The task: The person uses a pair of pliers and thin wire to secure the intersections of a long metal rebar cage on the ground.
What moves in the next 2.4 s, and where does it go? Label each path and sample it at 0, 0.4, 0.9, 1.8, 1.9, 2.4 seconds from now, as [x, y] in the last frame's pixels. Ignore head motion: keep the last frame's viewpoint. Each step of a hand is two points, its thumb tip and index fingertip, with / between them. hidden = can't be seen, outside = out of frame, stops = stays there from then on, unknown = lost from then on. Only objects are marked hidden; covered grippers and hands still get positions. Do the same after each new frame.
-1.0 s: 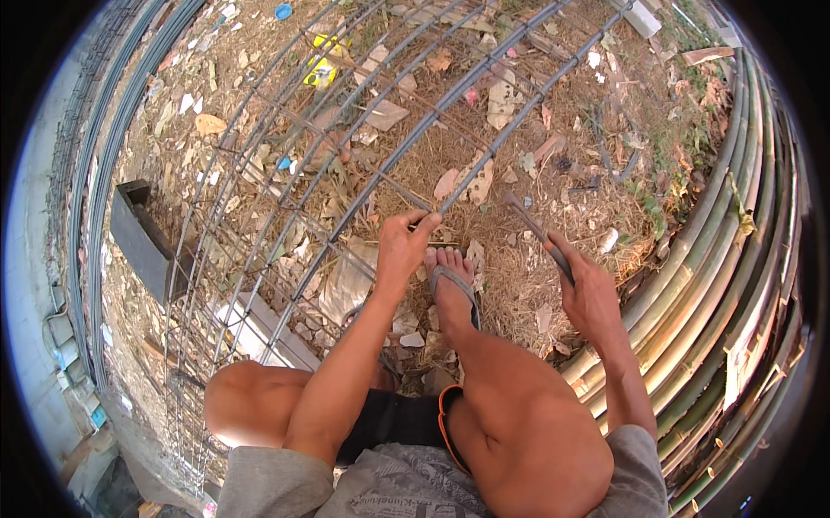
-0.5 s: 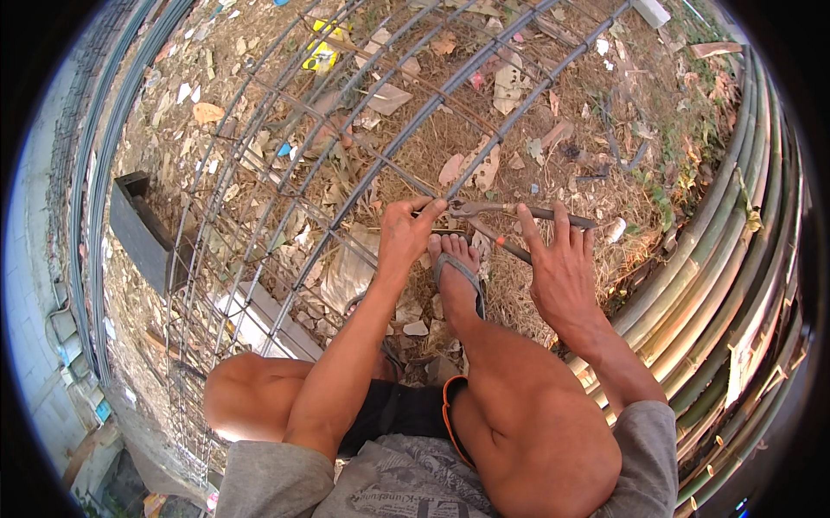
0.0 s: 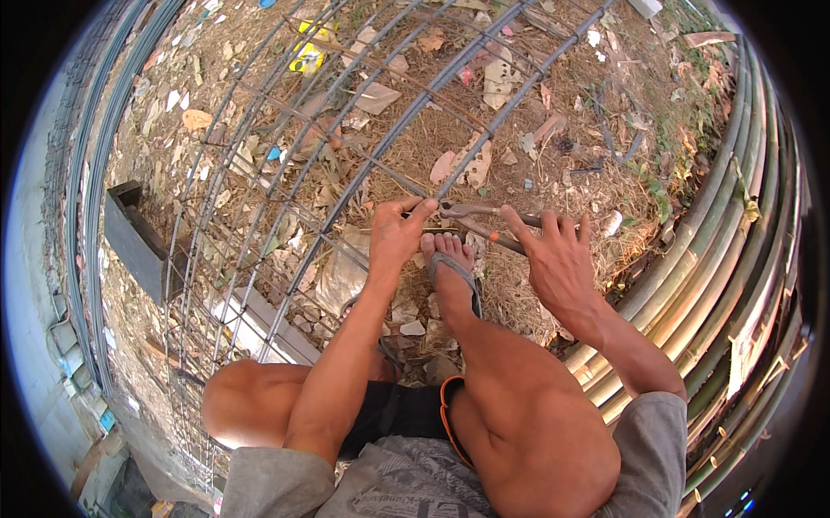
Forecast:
metal pliers with dark handles: [493, 223] [482, 254] [487, 251] [498, 232] [497, 223] [526, 225]
left hand: [436, 199]/[425, 207] [437, 202]/[426, 211] [430, 202]/[419, 209] [441, 197]/[430, 198] [442, 200]/[417, 188] [206, 360]/[200, 357]
right hand: [541, 243]/[515, 206] [497, 286]/[496, 263] [500, 273]/[502, 267] [505, 275]/[516, 233] [519, 254]/[533, 218] [547, 226]/[561, 191]

